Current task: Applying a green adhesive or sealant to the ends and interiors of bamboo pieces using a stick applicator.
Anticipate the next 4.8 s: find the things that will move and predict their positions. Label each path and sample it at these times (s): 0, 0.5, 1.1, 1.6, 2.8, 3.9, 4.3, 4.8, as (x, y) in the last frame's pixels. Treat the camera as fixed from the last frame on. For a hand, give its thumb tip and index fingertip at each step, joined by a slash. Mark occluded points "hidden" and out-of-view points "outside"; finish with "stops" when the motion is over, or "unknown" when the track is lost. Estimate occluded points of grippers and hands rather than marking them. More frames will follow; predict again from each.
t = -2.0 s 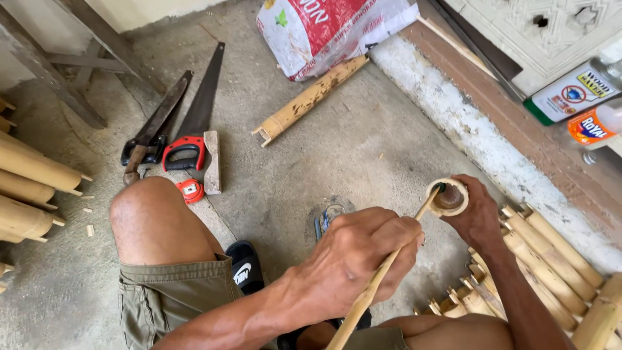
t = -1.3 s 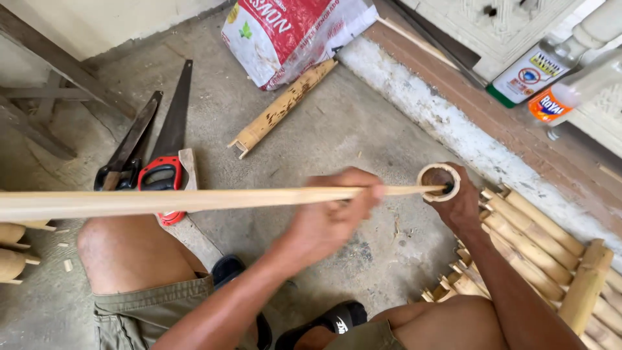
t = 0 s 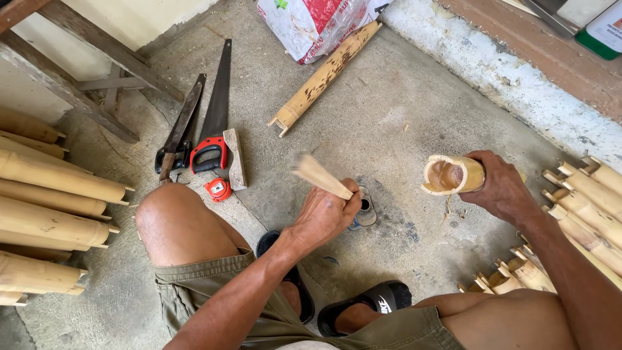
long bamboo stick with green swab tip: (328, 183) (255, 192) (214, 209) (256, 219) (342, 262) (253, 236) (233, 231) (234, 221)
plain notched bamboo tube: (466, 175) (463, 173) (461, 172) (464, 168) (462, 158) (474, 149) (479, 153) (482, 153)
left hand: (358, 195)/(353, 200) (332, 198)/(330, 202) (286, 201)/(290, 203) (299, 196)/(304, 195) (377, 230)/(373, 226) (291, 214)/(297, 211) (286, 209)/(293, 205) (277, 199)/(285, 197)
right hand: (457, 196)/(470, 159) (455, 196)/(468, 159) (451, 193)/(464, 159) (452, 188)/(462, 156) (452, 178)/(463, 146) (464, 177)/(485, 139) (466, 180)/(493, 142) (470, 181)/(499, 144)

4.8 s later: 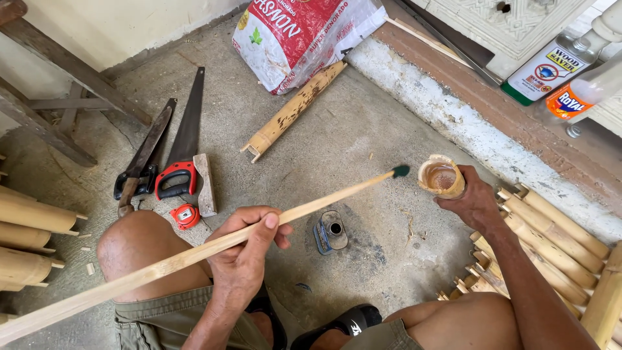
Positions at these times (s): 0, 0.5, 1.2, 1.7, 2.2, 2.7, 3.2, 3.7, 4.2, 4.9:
long bamboo stick with green swab tip: (228, 241) (233, 225) (240, 239) (260, 245) (243, 261) (241, 258) (263, 219) (268, 260) (267, 265) (367, 289)
plain notched bamboo tube: (443, 179) (442, 181) (450, 181) (455, 180) (457, 181) (470, 179) (472, 185) (464, 182) (461, 184) (444, 223)
left hand: (272, 219)/(278, 217) (287, 199)/(295, 197) (304, 211)/(309, 206) (329, 214)/(335, 213) (310, 233)/(316, 228) (299, 236)/(307, 230) (313, 201)/(321, 198) (343, 227)/(346, 220) (352, 230)/(352, 222) (395, 250)/(395, 254)
right hand: (435, 203)/(456, 171) (435, 206)/(454, 173) (438, 204)/(459, 175) (439, 204)/(462, 174) (440, 206)/(463, 175) (446, 204)/(471, 173) (451, 205)/(468, 179) (443, 204)/(465, 178) (442, 208)/(465, 179) (434, 234)/(442, 199)

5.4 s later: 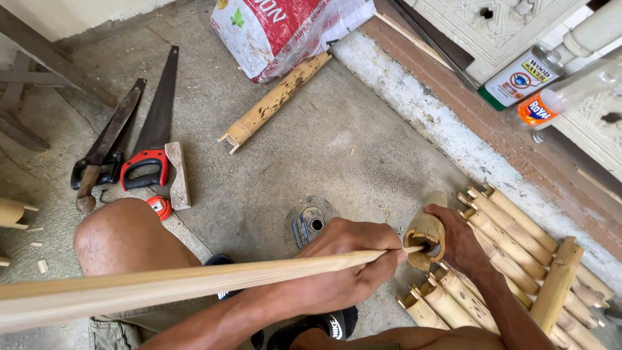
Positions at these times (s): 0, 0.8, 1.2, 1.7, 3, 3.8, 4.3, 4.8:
long bamboo stick with green swab tip: (262, 272) (314, 294) (336, 292) (409, 304) (370, 224) hidden hidden (195, 84)
plain notched bamboo tube: (426, 235) (420, 220) (456, 213) (473, 215) (508, 255) (531, 323) (543, 314) (533, 255)
left hand: (400, 256)/(390, 260) (367, 269)/(364, 264) (408, 258)/(410, 256) (447, 271)/(450, 262) (378, 226)/(380, 218) unknown
right hand: (422, 246)/(428, 209) (415, 229)/(424, 197) (438, 226)/(450, 194) (457, 225)/(471, 198) (530, 231)/(487, 223) (506, 323)/(539, 338) (518, 327)/outside (472, 275)/(495, 274)

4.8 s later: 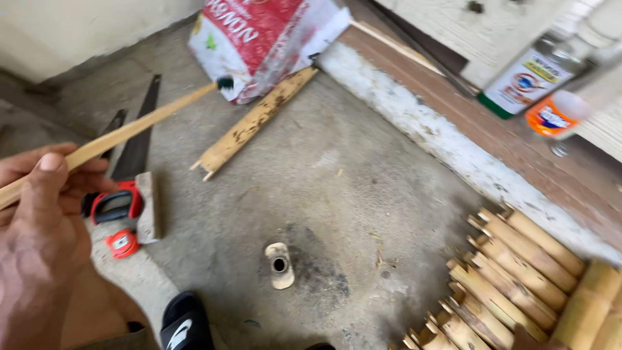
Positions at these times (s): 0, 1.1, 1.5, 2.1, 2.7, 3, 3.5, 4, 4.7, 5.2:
long bamboo stick with green swab tip: (83, 155) outside outside outside (28, 305) (54, 329) (70, 312) (185, 259) (155, 280) (108, 301)
dark-speckled notched bamboo tube: (255, 122) (248, 111) (285, 123) (327, 170) (385, 222) (382, 228) (395, 236) stops
left hand: (57, 166)/(73, 165) outside outside outside/(2, 156) (139, 270)/(147, 254) (161, 286)/(168, 270) (196, 285)/(203, 276) (249, 265)/(253, 264) (237, 272)/(241, 269) (214, 280)/(219, 276)
right hand: (487, 321)/(517, 320) (208, 153)/(220, 155) (249, 156)/(276, 152) (308, 166)/(307, 171) (388, 213)/(375, 208) (381, 224)/(371, 220) (413, 236)/(392, 232) (408, 234)/(394, 233) (404, 232)/(391, 227) (399, 229)/(385, 226)

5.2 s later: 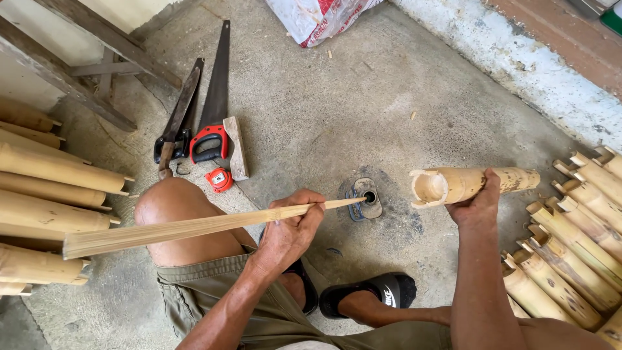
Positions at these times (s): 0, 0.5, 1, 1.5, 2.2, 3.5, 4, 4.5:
long bamboo stick with green swab tip: (233, 220) (225, 225) (219, 222) (264, 246) (295, 275) (273, 293) (248, 276) (231, 262)
dark-speckled notched bamboo tube: (473, 184) (470, 180) (470, 178) (473, 174) (473, 175) (473, 174) (480, 170) (483, 165)
left hand: (320, 206)/(322, 204) (313, 209)/(317, 206) (291, 207)/(295, 204) (314, 218)/(315, 208) (342, 241)/(342, 232) (294, 276)/(294, 267) (277, 259)/(281, 251) (275, 237)/(279, 228)
right hand: (489, 169)/(469, 168) (483, 169)/(468, 171) (484, 166)/(463, 169) (483, 163)/(467, 164) (484, 164)/(467, 165) (493, 162)/(472, 164) (504, 159)/(481, 160) (514, 157)/(491, 161)

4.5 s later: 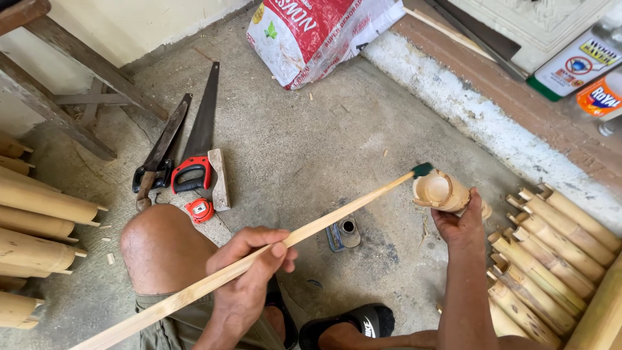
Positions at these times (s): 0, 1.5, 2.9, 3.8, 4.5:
long bamboo stick with green swab tip: (238, 268) (248, 287) (214, 275) (205, 273) (264, 288)
dark-speckled notched bamboo tube: (451, 194) (458, 194) (450, 201) (443, 220) (447, 221)
left hand: (280, 245)/(283, 238) (294, 266)/(299, 260) (261, 252)/(267, 247) (259, 256)/(267, 250) (333, 260)/(336, 255)
right hand: (476, 187)/(458, 191) (490, 193)/(463, 187) (482, 205)/(457, 192) (463, 209)/(446, 205) (467, 206)/(445, 201)

